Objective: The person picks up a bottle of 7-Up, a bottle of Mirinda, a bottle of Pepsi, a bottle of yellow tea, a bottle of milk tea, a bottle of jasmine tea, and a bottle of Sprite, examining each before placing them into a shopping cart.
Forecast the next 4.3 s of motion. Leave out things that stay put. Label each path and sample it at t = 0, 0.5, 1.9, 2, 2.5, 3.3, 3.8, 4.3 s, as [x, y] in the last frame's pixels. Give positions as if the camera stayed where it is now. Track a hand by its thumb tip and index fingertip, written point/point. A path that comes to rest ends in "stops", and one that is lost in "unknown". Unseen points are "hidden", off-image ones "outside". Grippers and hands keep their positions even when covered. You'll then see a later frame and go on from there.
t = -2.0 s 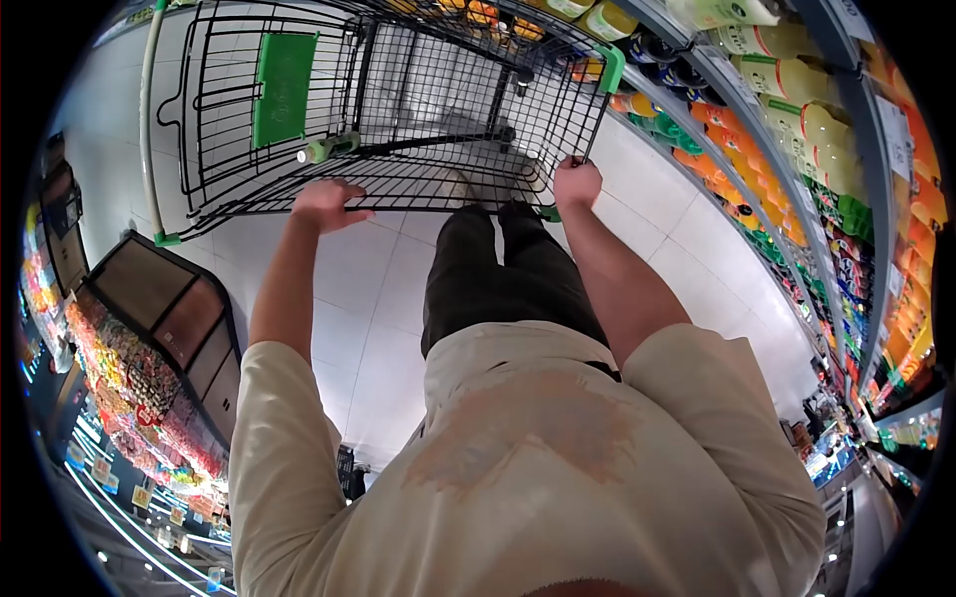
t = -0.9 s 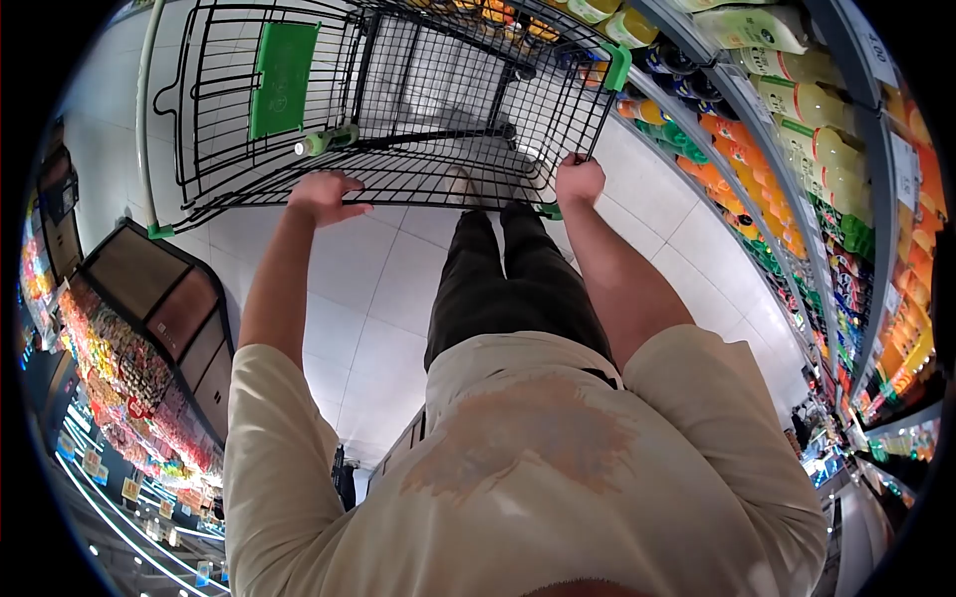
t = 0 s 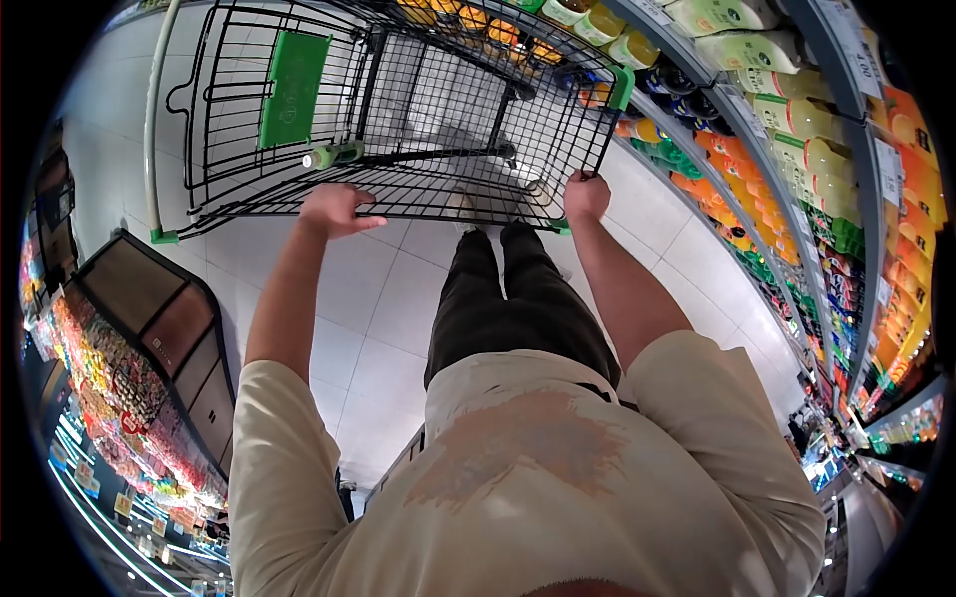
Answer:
black wire shopping cart with green trim: [399, 122] [406, 112] [390, 111] [391, 111] [387, 109] [377, 132] [389, 135] [395, 156]
left hand: [382, 225]/[367, 201] [379, 221]/[368, 198] [383, 226]/[369, 204] [381, 225]/[368, 203] [381, 228]/[365, 203] [371, 269]/[356, 239] [383, 251]/[371, 220] [465, 274]/[461, 258]
right hand: [576, 171]/[580, 177] [577, 170]/[579, 179] [579, 172]/[582, 180] [578, 171]/[582, 180] [576, 173]/[578, 179] [557, 281]/[560, 262] [616, 305]/[617, 289] [623, 309]/[623, 293]

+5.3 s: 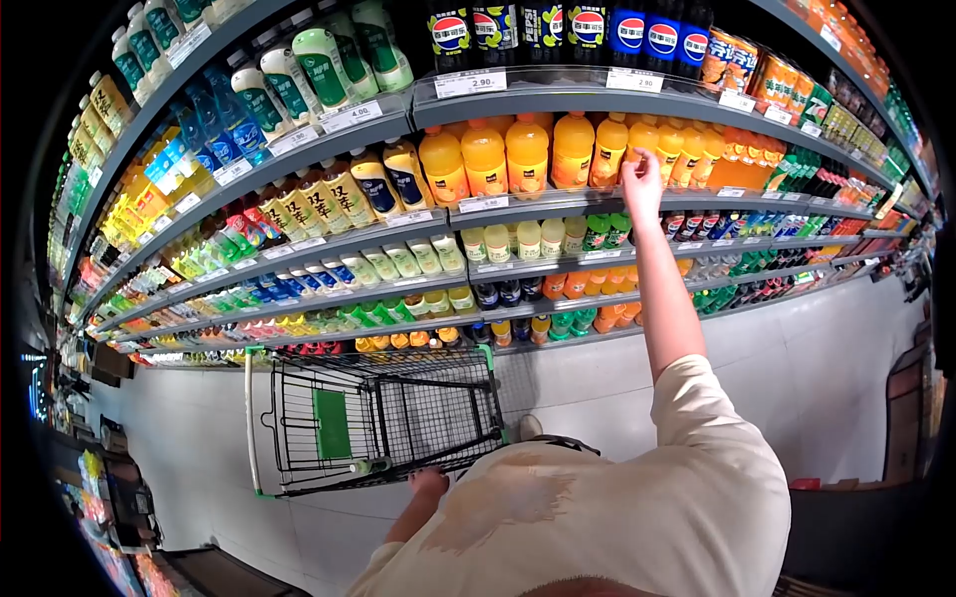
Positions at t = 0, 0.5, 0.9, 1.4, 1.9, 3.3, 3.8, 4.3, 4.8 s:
orange juice bottle with yellow cap: [642, 146] [642, 142] [627, 176] [549, 345] [511, 329] [471, 357] [483, 346] [478, 350] [478, 353]
left hand: [445, 477]/[440, 472] [448, 483]/[443, 477] [449, 482]/[443, 473] [452, 475]/[445, 468] [452, 473]/[445, 468] [490, 377]/[484, 362] [498, 390]/[472, 354] [498, 391]/[465, 357] [496, 391]/[467, 361]
right hand: [626, 163]/[636, 150] [604, 151]/[629, 141] [625, 192]/[644, 162] [553, 318]/[538, 332] [505, 335]/[504, 305] [493, 344]/[479, 322] [486, 350]/[475, 332] [480, 362]/[469, 338] [482, 362]/[470, 342]

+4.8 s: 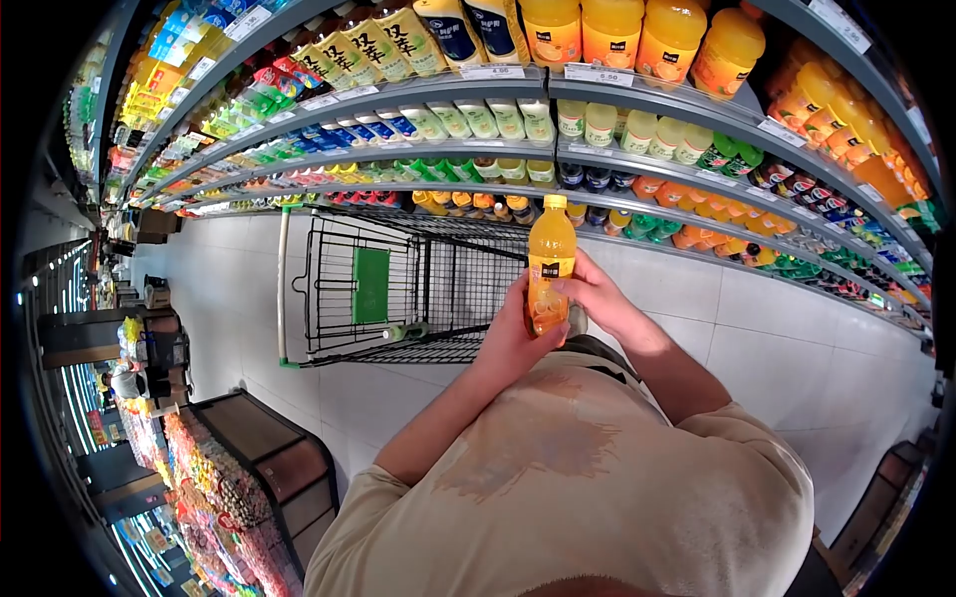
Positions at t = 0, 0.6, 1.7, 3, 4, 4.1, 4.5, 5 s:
orange juice bottle with yellow cap: [551, 267] [543, 272] [382, 295] [403, 312] stops
left hand: [562, 327]/[536, 276] [544, 313]/[533, 283] [375, 297]/[368, 292] [395, 315]/[392, 310] [435, 344]/[423, 325] [469, 353]/[464, 332] [557, 368]/[545, 352] [542, 350]/[541, 345]
right hand: [554, 284]/[545, 252] [541, 286]/[535, 251] [497, 332]/[509, 312] [533, 363]/[543, 354] [572, 400]/[575, 389] [591, 420]/[593, 409] [646, 506]/[643, 504] [641, 486]/[638, 484]

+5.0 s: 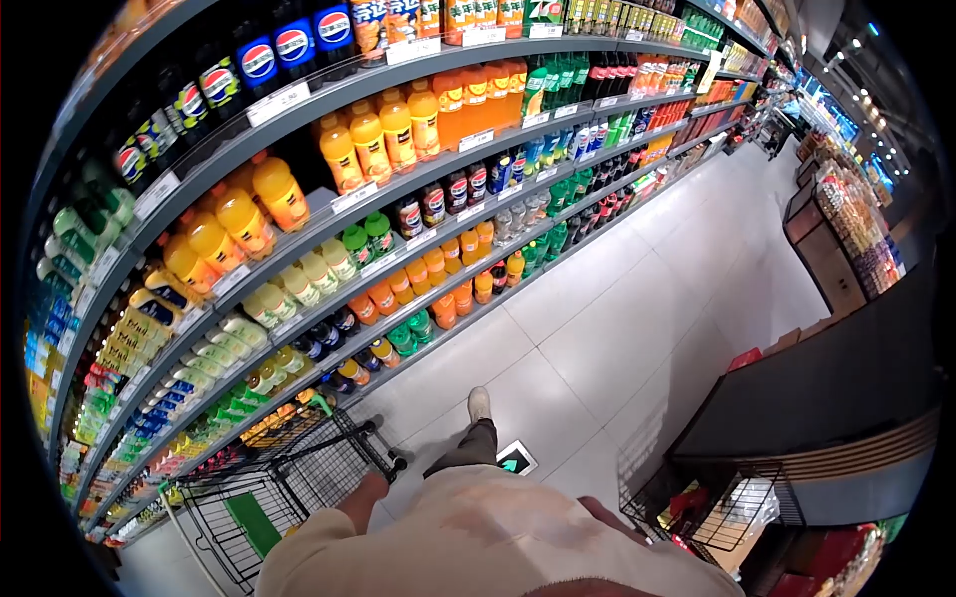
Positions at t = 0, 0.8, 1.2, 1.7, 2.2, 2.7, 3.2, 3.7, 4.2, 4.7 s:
green and yellow Sprite tea bottle: [533, 96] [533, 96] [533, 96] [533, 96] [531, 93] [537, 89] [538, 88] [583, 86] [566, 165] [565, 173]
left hand: [384, 484]/[384, 482] [433, 362]/[429, 369] [471, 362]/[474, 367] [510, 371]/[507, 378] [517, 367]/[514, 374] [522, 362]/[519, 371] [528, 377]/[522, 374] [518, 284]/[517, 289] [609, 144]/[609, 144] [599, 151]/[608, 150]
right hand: [570, 504]/[570, 504] [575, 307]/[571, 305] [566, 160]/[561, 154] [563, 66]/[562, 60] [549, 63]/[552, 64] [556, 62]/[556, 55] [560, 66]/[558, 58] [614, 58]/[609, 50] [580, 105]/[570, 107] [593, 132]/[581, 137]

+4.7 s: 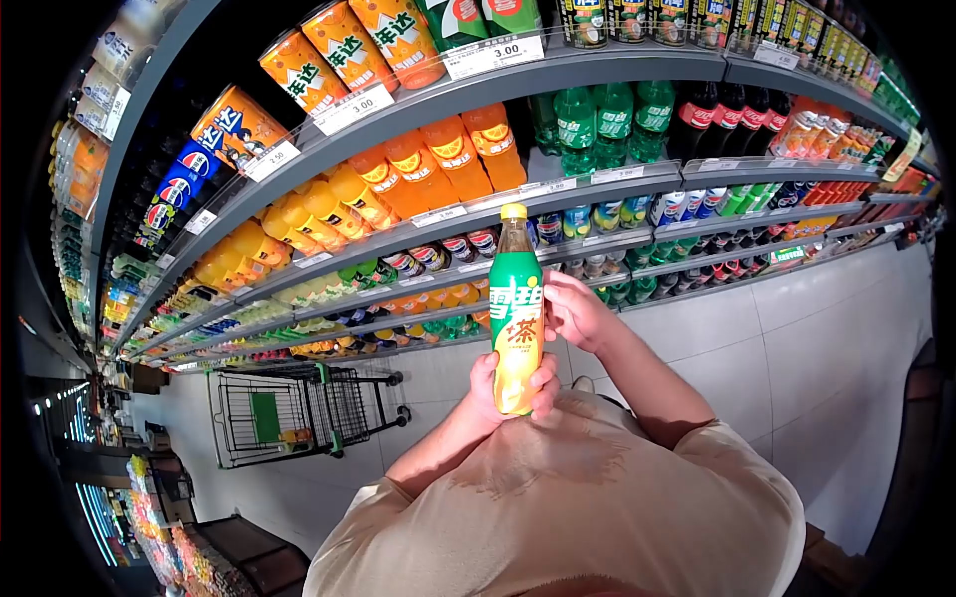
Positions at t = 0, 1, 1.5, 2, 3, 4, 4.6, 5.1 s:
green and yellow Sprite tea bottle: [515, 313] [539, 301] [556, 298] [554, 302] [532, 303] [542, 139] [530, 132] [534, 142]
left hand: [488, 354]/[550, 335] [498, 338]/[558, 343] [544, 352]/[561, 341] [545, 358]/[550, 336] [540, 353]/[524, 320] [468, 451]/[464, 445] [468, 430]/[467, 429] [469, 439]/[469, 436]
right hand: [548, 286]/[525, 286] [559, 297]/[517, 289] [566, 297]/[532, 292] [557, 299]/[531, 295] [527, 328]/[535, 295] [537, 163]/[562, 111] [530, 142]/[552, 115] [625, 102]/[646, 102]

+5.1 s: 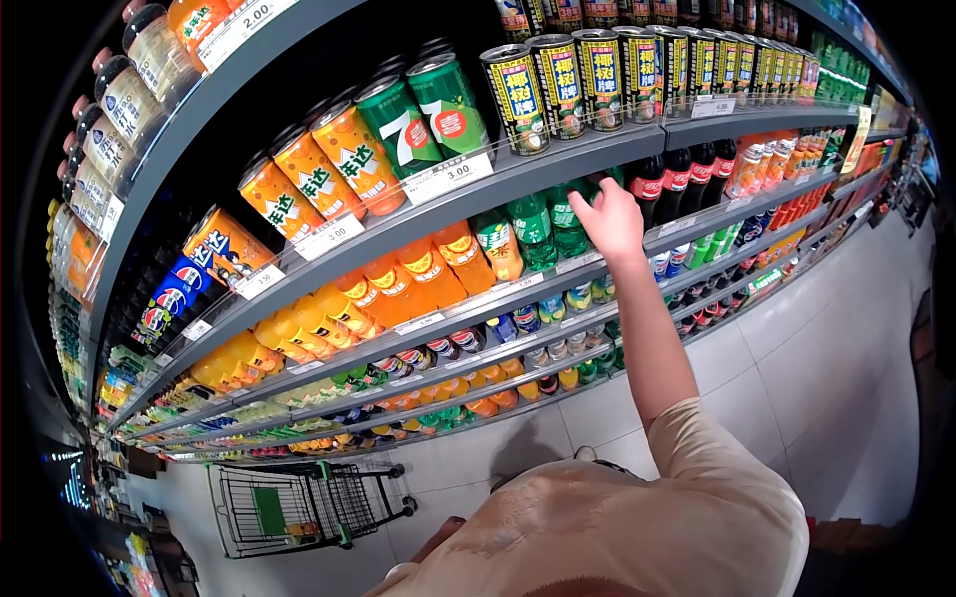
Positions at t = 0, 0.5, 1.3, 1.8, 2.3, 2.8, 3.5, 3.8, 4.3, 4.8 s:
green Sprite bottle with yellow cap: [569, 219] [581, 229] [520, 382] [512, 399] [437, 436] [349, 478] [296, 516] [298, 511] [271, 494] [235, 489]
left hand: [477, 523]/[476, 520] [479, 512]/[481, 508] [490, 416]/[550, 405] [500, 449]/[540, 429] [455, 476]/[472, 460] [380, 505]/[388, 497] [319, 534]/[324, 525] [322, 527]/[325, 520] [276, 509]/[287, 502] [232, 496]/[248, 489]
right hand: [575, 195]/[595, 189] [571, 245]/[593, 209] [529, 363]/[523, 340] [509, 371]/[489, 369] [420, 412]/[408, 417] [321, 470]/[327, 466] [273, 511]/[279, 509] [269, 507]/[280, 505] [254, 469]/[258, 484] [315, 492]/[308, 488]

